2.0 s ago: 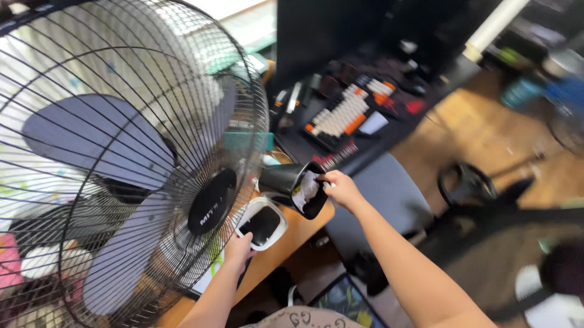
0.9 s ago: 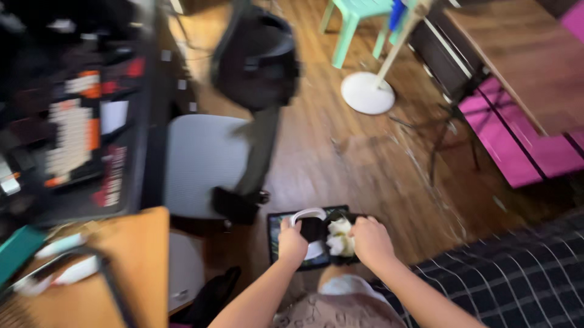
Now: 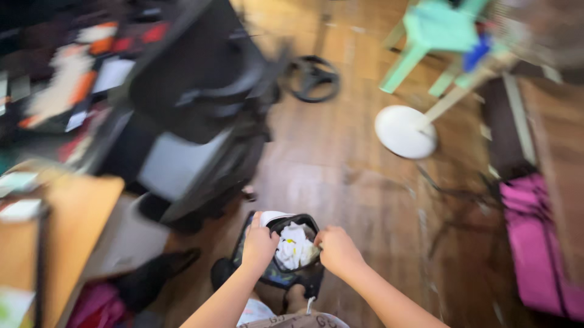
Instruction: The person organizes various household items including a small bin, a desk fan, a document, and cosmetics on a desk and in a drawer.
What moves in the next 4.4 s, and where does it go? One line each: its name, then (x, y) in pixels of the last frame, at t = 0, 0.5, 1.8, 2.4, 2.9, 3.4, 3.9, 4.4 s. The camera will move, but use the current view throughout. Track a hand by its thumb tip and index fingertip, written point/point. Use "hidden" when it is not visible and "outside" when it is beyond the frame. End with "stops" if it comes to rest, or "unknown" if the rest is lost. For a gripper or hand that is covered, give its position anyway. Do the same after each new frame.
small black bin: (296, 246) (124, 268) (79, 253) (114, 276) (245, 285) (386, 184) (413, 87) (447, 8)
white and black swing lid: (275, 220) (98, 248) (28, 265) (85, 243) (238, 245) (361, 154) (407, 65) outside
crumpled white tissues: (295, 247) (124, 268) (77, 253) (113, 274) (243, 284) (387, 180) (413, 87) (450, 3)
left hand: (275, 234)/(269, 237) (105, 265)/(101, 268) (39, 275)/(41, 282) (83, 264)/(81, 264) (230, 261)/(225, 261) (365, 160)/(354, 154) (396, 72)/(392, 73) outside
right hand: (327, 249)/(316, 246) (124, 257)/(109, 246) outside (89, 272)/(85, 275) (254, 314)/(253, 301) (394, 209)/(405, 199) (413, 103)/(425, 94) (444, 16)/outside

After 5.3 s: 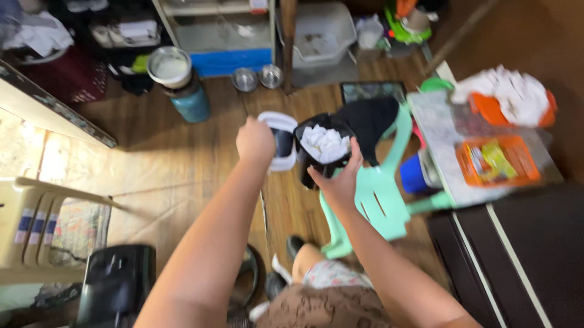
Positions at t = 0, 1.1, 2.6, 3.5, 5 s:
small black bin: (324, 150) (333, 52) outside outside outside
white and black swing lid: (278, 142) (290, 59) outside hidden outside
crumpled white tissues: (325, 144) (334, 48) outside outside outside
left hand: (265, 127)/(264, 131) (272, 56)/(280, 48) outside outside outside
right hand: (310, 170)/(353, 138) (326, 74)/(356, 47) outside outside outside

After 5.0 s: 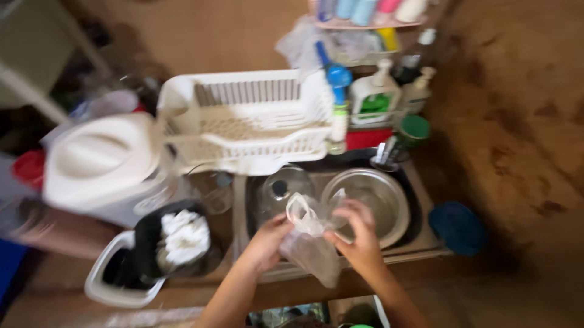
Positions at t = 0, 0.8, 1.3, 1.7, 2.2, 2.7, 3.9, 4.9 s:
small black bin: (178, 241) (178, 241) (178, 241) (178, 241) (179, 239) (198, 236) outside (208, 304)
clear plastic bag: (313, 240) outside outside outside (160, 309) (158, 310) (135, 275) (181, 290)
crumpled white tissues: (184, 238) (184, 238) (184, 238) (184, 238) (183, 236) (200, 232) (156, 315) hidden
left hand: (296, 222)/(303, 215) (130, 321)/(96, 311) outside/(132, 321) outside/(153, 311) outside/(106, 292) (108, 323)/(115, 278) (108, 267)/(138, 264) (170, 322)/(188, 307)
right hand: (328, 232)/(341, 215) outside outside outside/(218, 291) (192, 275)/(223, 208) (207, 278)/(210, 234) outside/(181, 278) (214, 320)/(222, 242)

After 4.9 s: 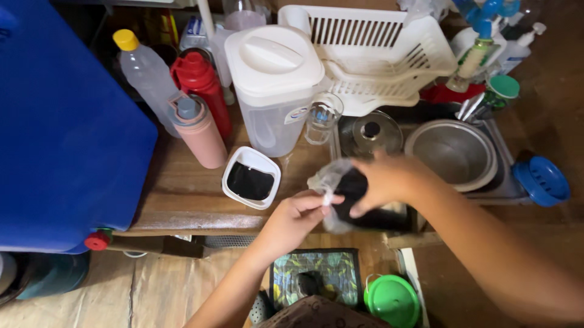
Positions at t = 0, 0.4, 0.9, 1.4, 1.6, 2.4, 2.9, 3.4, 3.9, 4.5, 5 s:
small black bin: (367, 199) (353, 207) (355, 246) (324, 249) (324, 248) (322, 222) (325, 176) (320, 159) (314, 153) stops
clear plastic bag: (330, 190) (313, 196) (297, 243) (272, 266) (265, 263) (266, 254) (274, 248) (274, 255) (319, 258) (437, 296) (489, 273)
left hand: (326, 212)/(337, 204) (307, 213)/(312, 213) (300, 263)/(308, 259) (278, 252)/(285, 239) (281, 251)/(288, 231) (261, 235)/(262, 205) (265, 236)/(260, 203) (276, 243)/(271, 211) (319, 259)/(326, 229) (421, 276)/(423, 269) (484, 245)/(482, 248)
right hand: (355, 219)/(349, 160) (365, 226)/(334, 167) (373, 272)/(326, 193) (352, 270)/(310, 214) (353, 275)/(312, 215) (349, 248)/(345, 184) (331, 219)/(340, 178) (318, 191)/(331, 162) (346, 262)/(346, 256) (450, 275)/(446, 270) (495, 254)/(495, 253)

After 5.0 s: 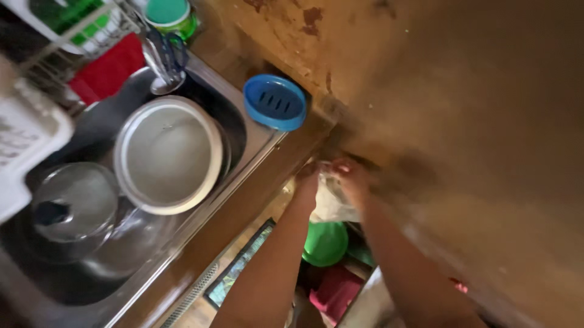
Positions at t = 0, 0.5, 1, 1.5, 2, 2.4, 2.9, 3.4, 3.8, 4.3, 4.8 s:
clear plastic bag: (332, 198) (353, 186) (316, 182) (311, 197) (311, 197) (311, 197) (311, 197) (311, 197) (311, 197) (311, 197) hidden
left hand: (320, 164)/(323, 165) (319, 158)/(312, 155) (309, 206)/(301, 191) outside outside outside outside outside outside outside outside
right hand: (331, 168)/(332, 165) (328, 155)/(322, 154) (321, 194)/(321, 189) outside outside outside outside (17, 263)/outside (46, 251)/(30, 253) outside outside

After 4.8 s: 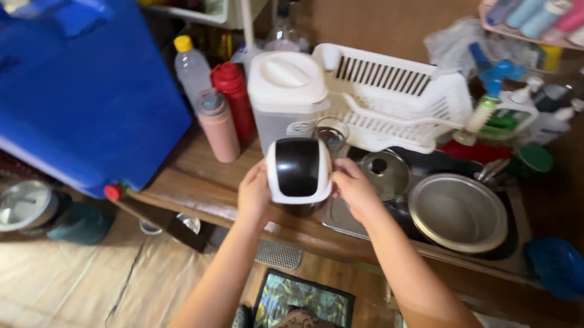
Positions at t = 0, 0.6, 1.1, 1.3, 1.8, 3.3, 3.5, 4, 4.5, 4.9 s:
small black bin: (299, 199) (94, 292) outside hidden hidden hidden hidden hidden hidden hidden
white and black swing lid: (298, 169) (79, 251) outside outside outside hidden hidden hidden hidden hidden
left hand: (264, 168)/(273, 160) (32, 274)/(42, 249) outside outside outside unknown
right hand: (332, 175)/(327, 169) (135, 225)/(119, 215) outside outside outside unknown

